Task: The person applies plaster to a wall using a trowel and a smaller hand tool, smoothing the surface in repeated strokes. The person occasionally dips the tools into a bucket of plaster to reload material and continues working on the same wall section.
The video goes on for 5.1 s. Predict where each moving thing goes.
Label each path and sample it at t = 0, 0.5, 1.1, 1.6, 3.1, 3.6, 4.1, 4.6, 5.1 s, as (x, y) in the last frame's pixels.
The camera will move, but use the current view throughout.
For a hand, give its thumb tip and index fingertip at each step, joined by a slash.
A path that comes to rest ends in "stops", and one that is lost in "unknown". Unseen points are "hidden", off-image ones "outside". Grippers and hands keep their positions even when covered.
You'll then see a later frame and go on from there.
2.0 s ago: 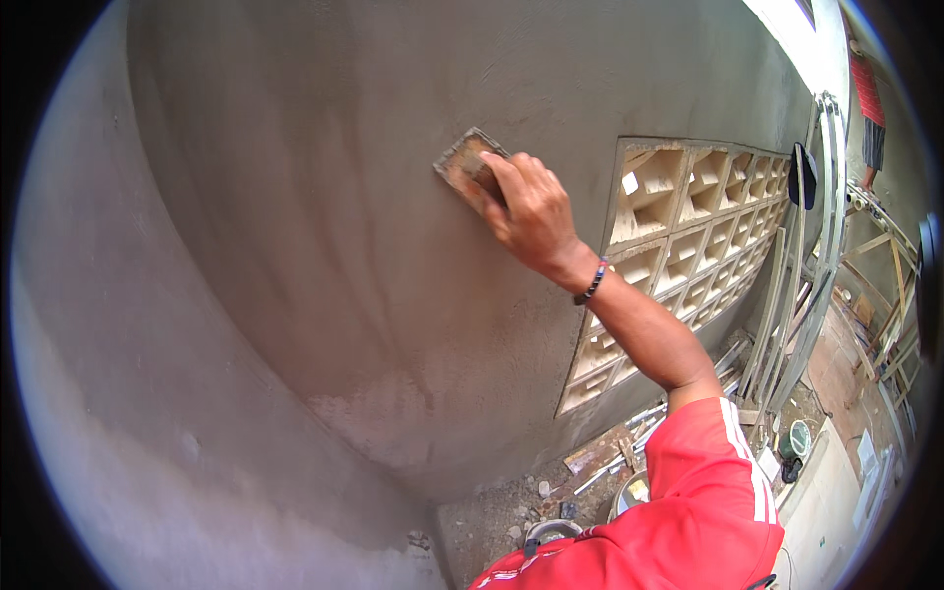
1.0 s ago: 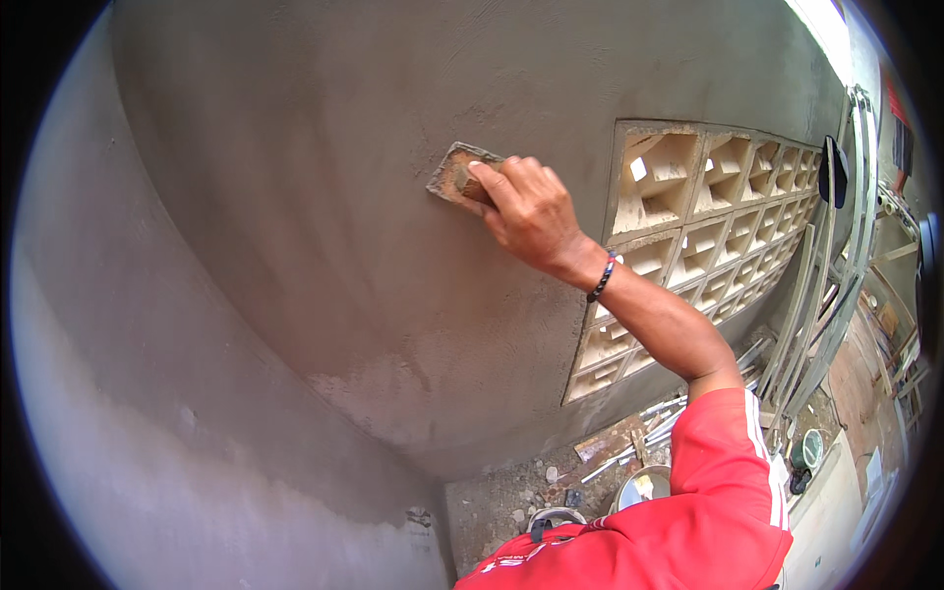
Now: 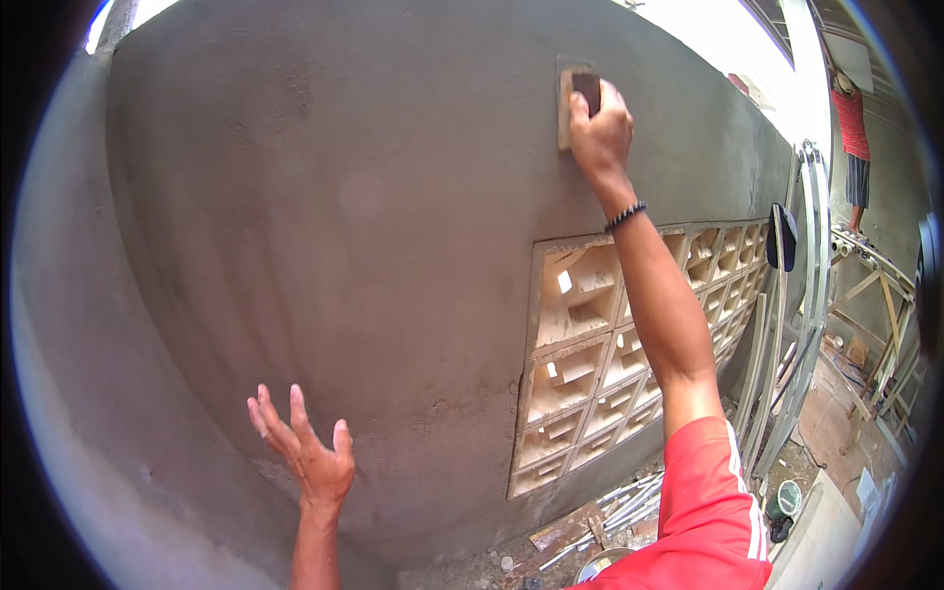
small rectangular plastering trowel: (578, 106) (637, 90) (565, 142) (502, 178) (484, 241) (471, 217) (404, 320) (380, 290) (425, 418)
left hand: (332, 427)/(293, 388) (417, 359)/(370, 317) unknown
right hand: (579, 95)/(593, 86) (631, 83)/(647, 86) (568, 142)/(577, 119) (517, 197)/(514, 165) (500, 252)/(496, 226) (471, 237)/(477, 200) (434, 331)/(408, 306) (405, 315)/(384, 277) (438, 429)/(433, 417)

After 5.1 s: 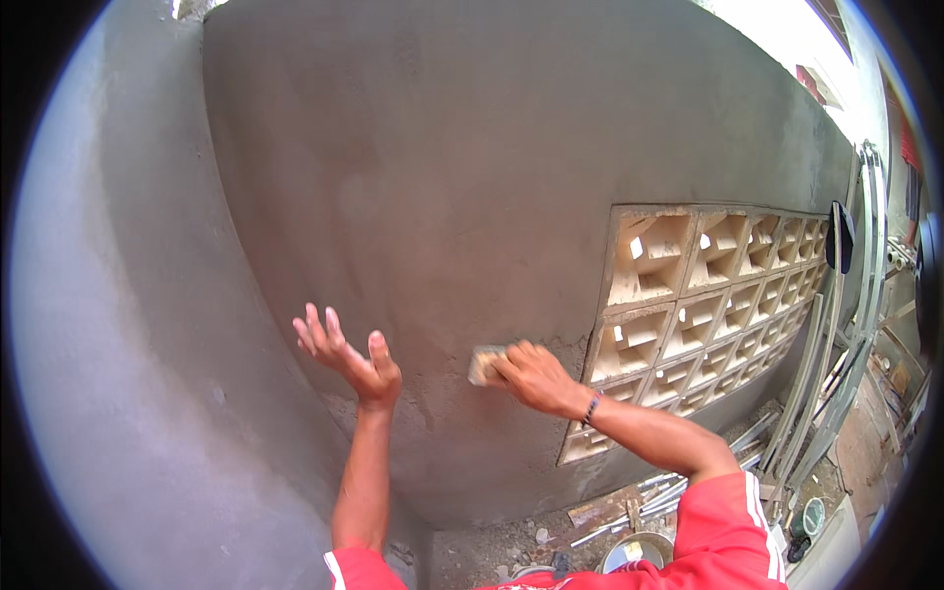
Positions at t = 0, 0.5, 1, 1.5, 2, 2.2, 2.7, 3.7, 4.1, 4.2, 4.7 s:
small rectangular plastering trowel: (491, 367) (609, 474) (636, 522) (612, 575) (619, 573) (632, 558) outside outside outside outside (548, 575)
left hand: (372, 334)/(328, 310) (504, 529)/(497, 519) outside outside outside outside outside outside outside outside outside
right hand: (502, 379)/(498, 367) (616, 461)/(603, 458) (645, 518)/(640, 512) (612, 582)/(616, 575) (616, 571)/(617, 571) (638, 561)/(641, 554) outside outside outside outside (554, 576)/(545, 570)

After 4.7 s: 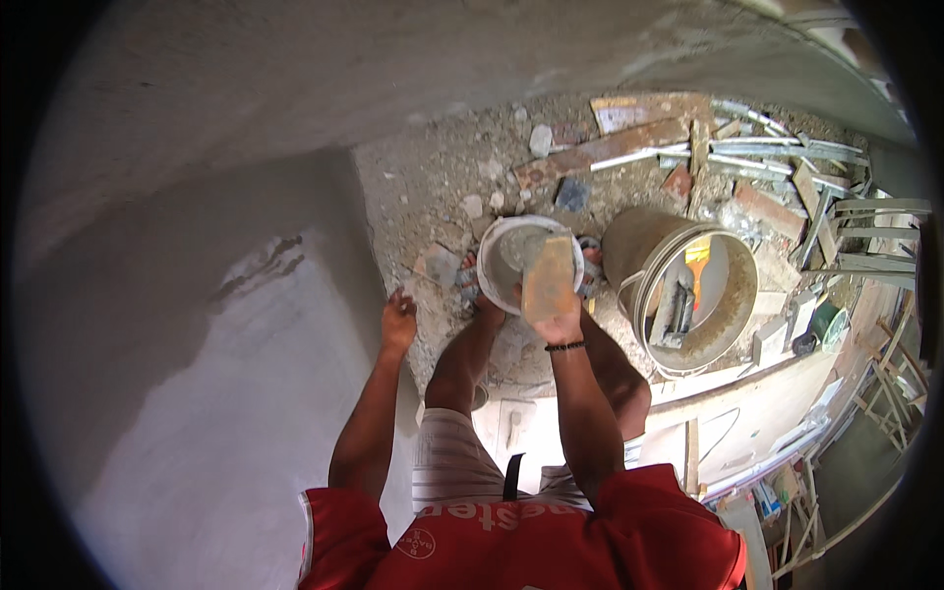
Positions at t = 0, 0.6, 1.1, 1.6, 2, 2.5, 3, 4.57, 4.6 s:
left hand: (409, 302)/(404, 288) (127, 548)/(99, 515) unknown

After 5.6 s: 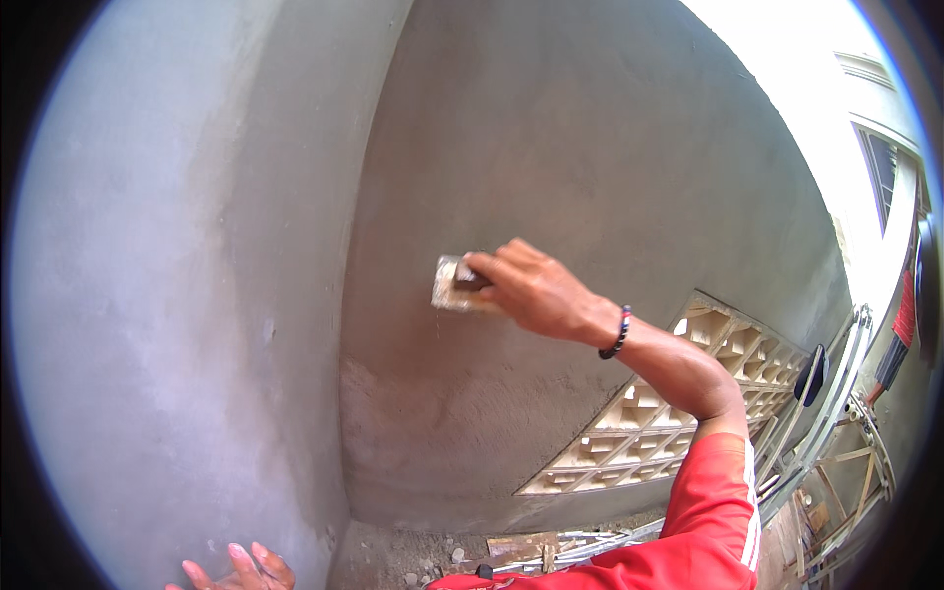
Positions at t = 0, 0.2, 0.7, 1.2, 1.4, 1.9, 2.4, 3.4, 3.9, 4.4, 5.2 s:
small rectangular plastering trowel: (466, 283) (631, 27) (498, 221) (518, 216) (714, 53) (562, 135) (479, 199) outside outside (453, 164) (444, 128)
right hand: (491, 274)/(477, 245) (651, 41)/(656, 12) (530, 231)/(519, 199) (547, 223)/(535, 200) (723, 59)/(730, 46) (587, 153)/(588, 117) (505, 208)/(488, 184) outside outside (479, 148)/(460, 120) (472, 120)/(463, 85)

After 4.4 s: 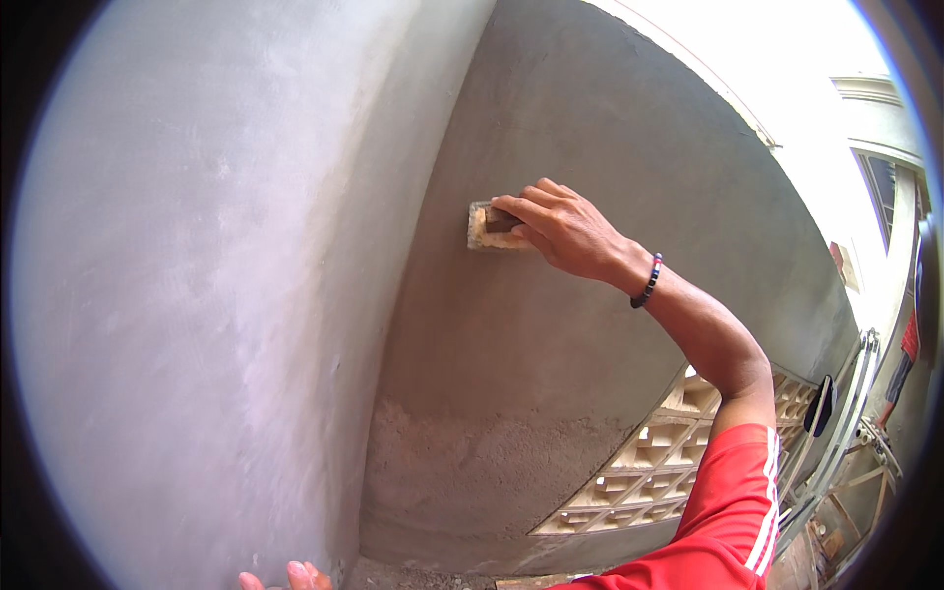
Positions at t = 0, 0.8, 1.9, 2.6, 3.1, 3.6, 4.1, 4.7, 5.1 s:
small rectangular plastering trowel: (499, 226) (492, 193) (564, 7) (493, 150) (453, 235) (676, 159) (602, 174) (637, 370) (588, 328)
right hand: (521, 212)/(506, 187) (517, 187)/(509, 155) (544, 4)/outside (518, 154)/(504, 125) (474, 250)/(457, 229) (689, 163)/(692, 140) (620, 182)/(625, 156) (651, 366)/(636, 350) (603, 344)/(598, 323)

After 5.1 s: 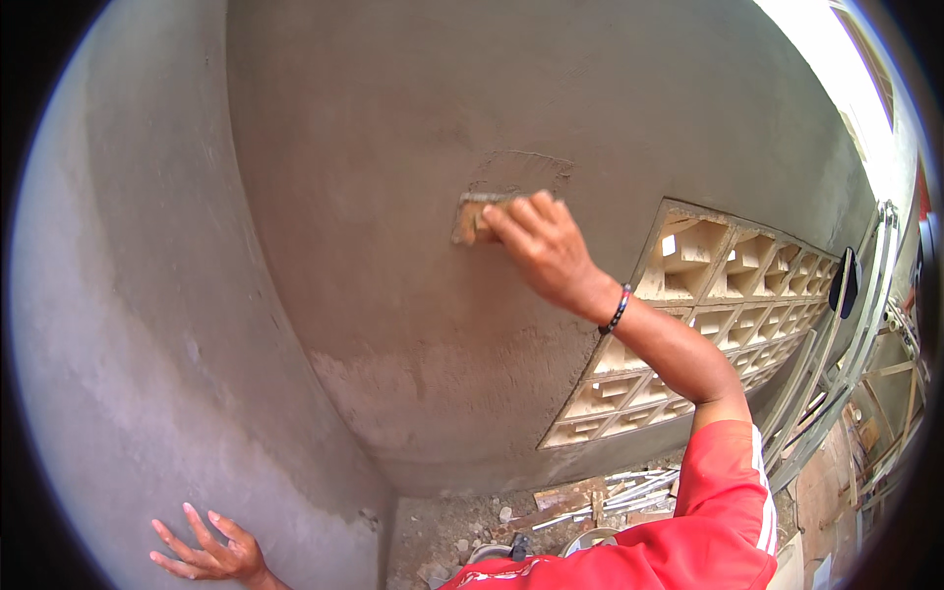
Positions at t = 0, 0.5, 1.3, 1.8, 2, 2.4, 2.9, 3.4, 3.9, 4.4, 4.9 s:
small rectangular plastering trowel: (484, 220) (522, 189) (560, 169) (485, 204) (619, 145) (605, 73) outside outside (450, 212) (619, 171) (549, 389)
left hand: (198, 514)/(179, 502) (200, 511)/(180, 500) (207, 516)/(187, 501) (296, 489)/(282, 468) (332, 492)/(321, 471) (393, 497)/(385, 477) (411, 482)/(404, 459) (435, 478)/(427, 456) (445, 493)/(441, 470) (431, 508)/(425, 487) (478, 486)/(482, 473)
right hand: (512, 235)/(493, 212) (546, 211)/(536, 183) (555, 193)/(556, 169) (507, 206)/(511, 188) (597, 163)/(610, 146) (603, 81)/(619, 69) outside outside (471, 228)/(465, 212) (613, 184)/(628, 163) (559, 381)/(546, 355)

